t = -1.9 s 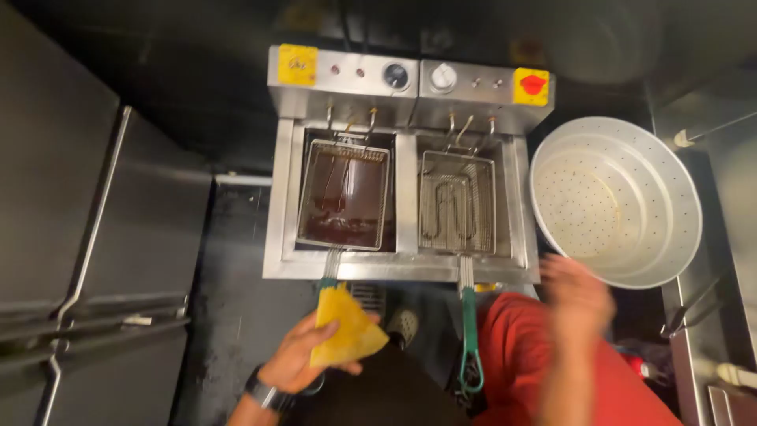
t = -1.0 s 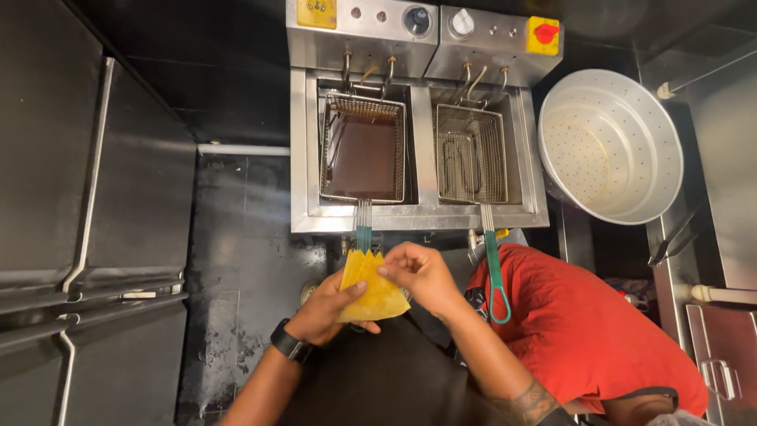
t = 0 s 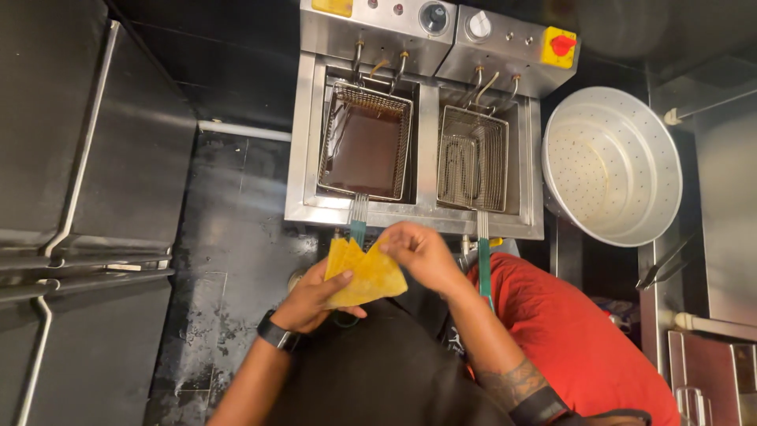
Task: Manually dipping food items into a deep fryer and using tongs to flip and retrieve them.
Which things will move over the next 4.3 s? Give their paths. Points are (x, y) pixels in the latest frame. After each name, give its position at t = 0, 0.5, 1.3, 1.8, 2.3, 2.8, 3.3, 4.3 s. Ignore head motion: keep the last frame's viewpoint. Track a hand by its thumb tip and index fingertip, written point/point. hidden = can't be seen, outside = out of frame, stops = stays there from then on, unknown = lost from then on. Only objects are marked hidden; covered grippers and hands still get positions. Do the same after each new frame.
stack of yellow tortilla triangles: (357, 275) (310, 288) (285, 328) (325, 297) (364, 279) (322, 279) (300, 300) (328, 288)
yellow tortilla triangle: (376, 275) (399, 165) (354, 170) (348, 165) (341, 159) (334, 153) stops
yellow tortilla triangle: hidden hidden hidden (337, 291) (376, 277) (391, 220) (369, 234) (374, 269)
left hand: (348, 273)/(361, 259) (304, 284)/(313, 263) (270, 330)/(280, 299) (321, 295)/(327, 276) (357, 272)/(369, 256) (322, 276)/(329, 256) (295, 293)/(303, 271) (333, 287)/(337, 266)
right hand: (384, 250)/(382, 243) (412, 156)/(416, 149) (359, 163)/(361, 159) (367, 246)/(363, 238) (372, 258)/(375, 252) (405, 203)/(407, 201) (380, 222)/(373, 212) (383, 258)/(382, 255)

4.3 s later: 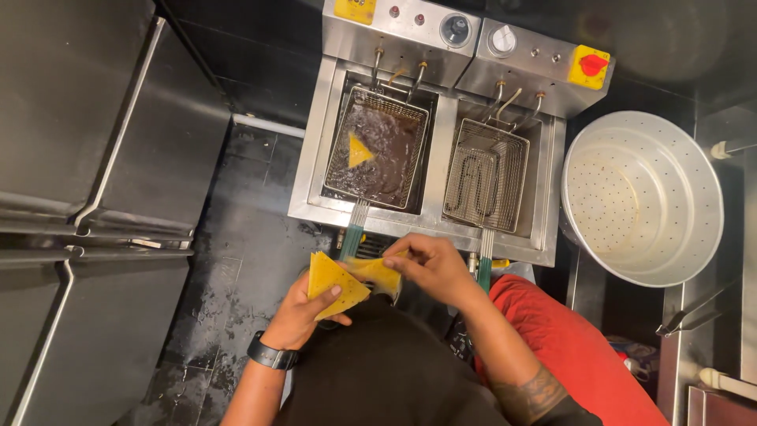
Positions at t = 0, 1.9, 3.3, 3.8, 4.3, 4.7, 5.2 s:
stack of yellow tortilla triangles: (332, 286) (319, 277) (275, 296) (258, 310) (268, 305) (270, 304) (294, 291)
yellow tortilla triangle: (358, 151) (358, 151) (408, 121) (407, 124) (362, 113) (382, 129) (382, 129)
yellow tortilla triangle: (378, 275) (344, 293) (306, 289) (289, 299) (296, 295) (299, 294) (321, 284)
metal tongs: (692, 312) (682, 352) (423, 179) (417, 167) (405, 171) (426, 183) (419, 202)
left hand: (337, 287)/(344, 266) (328, 292)/(328, 286) (286, 293)/(293, 276) (268, 307)/(274, 285) (276, 302)/(283, 282) (279, 300)/(286, 280) (299, 288)/(306, 264)
right hand: (388, 264)/(388, 261) (658, 354)/(660, 371) (427, 183)/(417, 197) (421, 169)/(415, 183) (408, 187)/(409, 192) (425, 199)/(431, 204) (431, 239)/(448, 227)

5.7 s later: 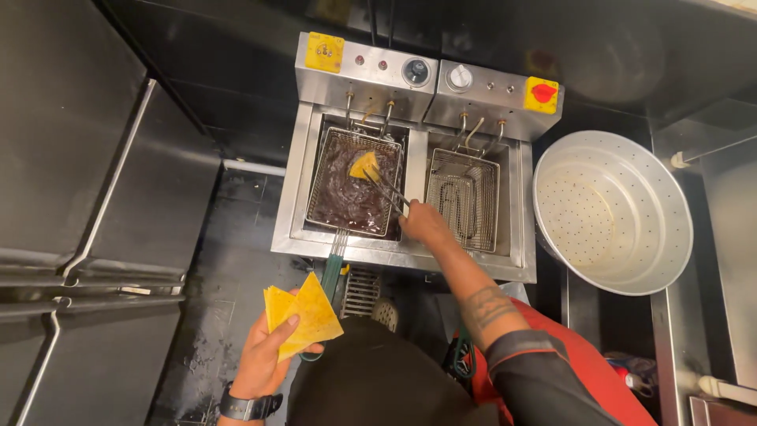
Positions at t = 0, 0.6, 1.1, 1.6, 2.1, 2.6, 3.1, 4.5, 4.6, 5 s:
stack of yellow tortilla triangles: (286, 319) (281, 321) (305, 312) (287, 324) (276, 331) (270, 329) (291, 324) (233, 364) (233, 371) (229, 368)
yellow tortilla triangle: (364, 166) (341, 166) (341, 166) (340, 167) (357, 174) (364, 178) (349, 177) stops
yellow tortilla triangle: (313, 312) (310, 312) (331, 308) (314, 317) (305, 322) (300, 320) (320, 317) (265, 358) (265, 364) (260, 361)
metal tongs: (390, 194) (394, 199) (410, 232) (370, 220) (380, 221) (383, 225) (398, 244) (388, 272) (389, 275) (391, 283)
left hand: (292, 317)/(300, 293) (289, 318)/(296, 296) (312, 309)/(319, 288) (294, 320)/(301, 299) (284, 326)/(291, 303) (278, 326)/(287, 302) (298, 320)/(308, 297) (241, 361)/(256, 334) (239, 368)/(254, 335) (235, 368)/(253, 331)
right hand: (401, 218)/(414, 211) (408, 231)/(424, 225) (417, 266)/(429, 262) (371, 223)/(369, 237) (378, 229)/(380, 236) (397, 258)/(413, 250) (409, 286)/(426, 282) (395, 321)/(412, 311) (394, 322)/(410, 311) (393, 329)/(411, 317)

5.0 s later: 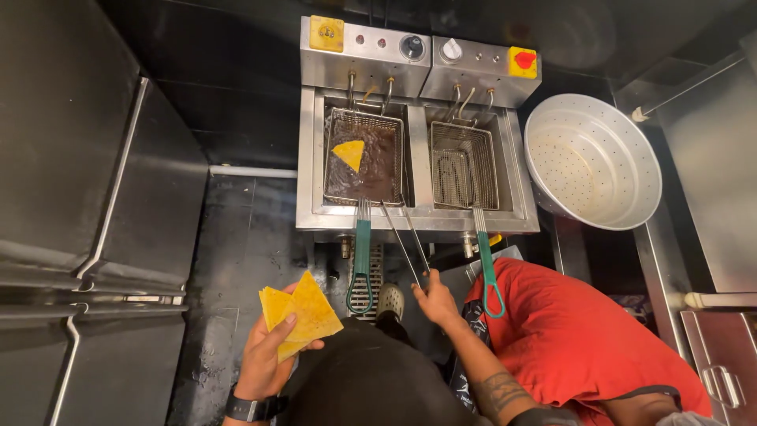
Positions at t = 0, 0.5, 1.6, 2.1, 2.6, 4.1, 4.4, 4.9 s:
stack of yellow tortilla triangles: (283, 319) (284, 319) (287, 317) (286, 316) (287, 317) (258, 339) (265, 332) (269, 322)
yellow tortilla triangle: (350, 154) (350, 154) (350, 154) (350, 154) (350, 154) (347, 142) (353, 153) (373, 163)
yellow tortilla triangle: (311, 310) (312, 310) (315, 307) (314, 306) (315, 307) (286, 323) (294, 315) (299, 309)
metal tongs: (406, 245) (409, 241) (407, 239) (406, 239) (406, 239) (369, 159) (377, 171) (413, 198)
left hand: (291, 316)/(297, 287) (291, 316)/(298, 289) (294, 313)/(300, 285) (294, 312)/(300, 286) (293, 314)/(300, 287) (263, 334)/(266, 309) (272, 327)/(278, 301) (276, 318)/(285, 291)
right hand: (414, 286)/(428, 274) (415, 284)/(428, 274) (414, 282)/(427, 272) (414, 282)/(427, 271) (413, 281)/(426, 270) (383, 178)/(396, 166) (392, 190)/(407, 178) (414, 205)/(415, 214)

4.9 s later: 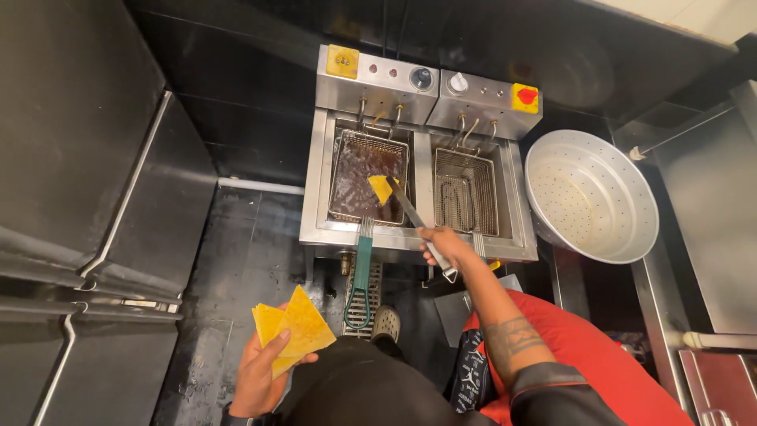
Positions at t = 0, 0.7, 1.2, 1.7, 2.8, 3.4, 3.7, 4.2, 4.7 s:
stack of yellow tortilla triangles: (274, 336) (274, 341) (271, 344) (261, 351) (272, 343) (270, 345) (273, 341) stops
yellow tortilla triangle: (381, 188) (375, 192) (363, 182) (352, 171) (369, 182) (352, 180) (361, 187) (368, 194) (361, 189)
yellow tortilla triangle: (304, 324) (302, 328) (299, 330) (290, 338) (300, 330) stops
metal tongs: (418, 224) (405, 224) (408, 223) (390, 208) (397, 207) (388, 205) (389, 215) (390, 224) (394, 210)
left hand: (282, 332)/(291, 306) (280, 336)/(288, 310) (278, 341)/(285, 313) (269, 349)/(272, 323) (278, 339)/(284, 314) (276, 341)/(282, 316) (278, 338)/(285, 312) (287, 335)/(295, 309) (283, 338)/(289, 313)
right hand: (418, 230)/(418, 239) (408, 226)/(407, 239) (408, 222)/(406, 235) (390, 212)/(389, 218) (407, 231)/(416, 231) (406, 232)/(411, 221) (411, 242)/(418, 228) (401, 247)/(409, 244) (411, 241)/(417, 227)

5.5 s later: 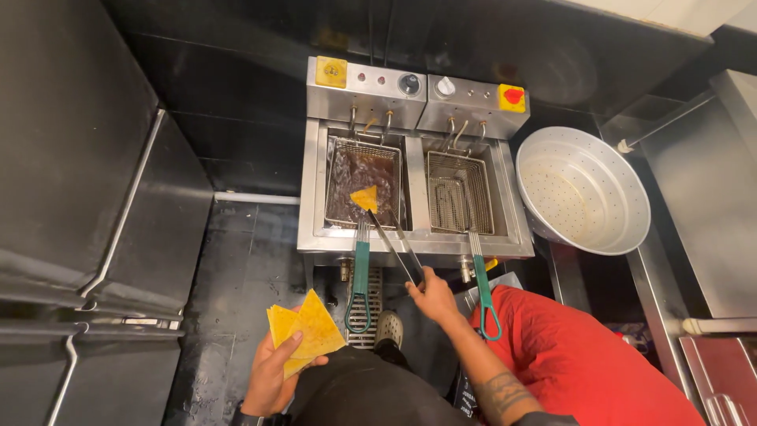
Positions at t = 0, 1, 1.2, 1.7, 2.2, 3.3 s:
stack of yellow tortilla triangles: (289, 336) (290, 341) (290, 340) (265, 367) (277, 346) (289, 334)
yellow tortilla triangle: (365, 199) (365, 199) (365, 199) (323, 212) (341, 191) (378, 175)
yellow tortilla triangle: (316, 328) (316, 332) (316, 330) (292, 350) (305, 335) (316, 324)
metal tongs: (396, 248) (403, 247) (410, 236) (397, 227) (404, 226) (410, 219)
left hand: (296, 333)/(303, 308) (296, 339)/(302, 313) (297, 338)/(303, 312) (273, 361)/(278, 335) (285, 342)/(289, 318) (297, 331)/(303, 306)
right hand: (408, 285)/(422, 271) (416, 271)/(427, 260) (420, 245)/(426, 243) (407, 231)/(407, 236) (415, 239)/(412, 238) (421, 248)/(429, 237)

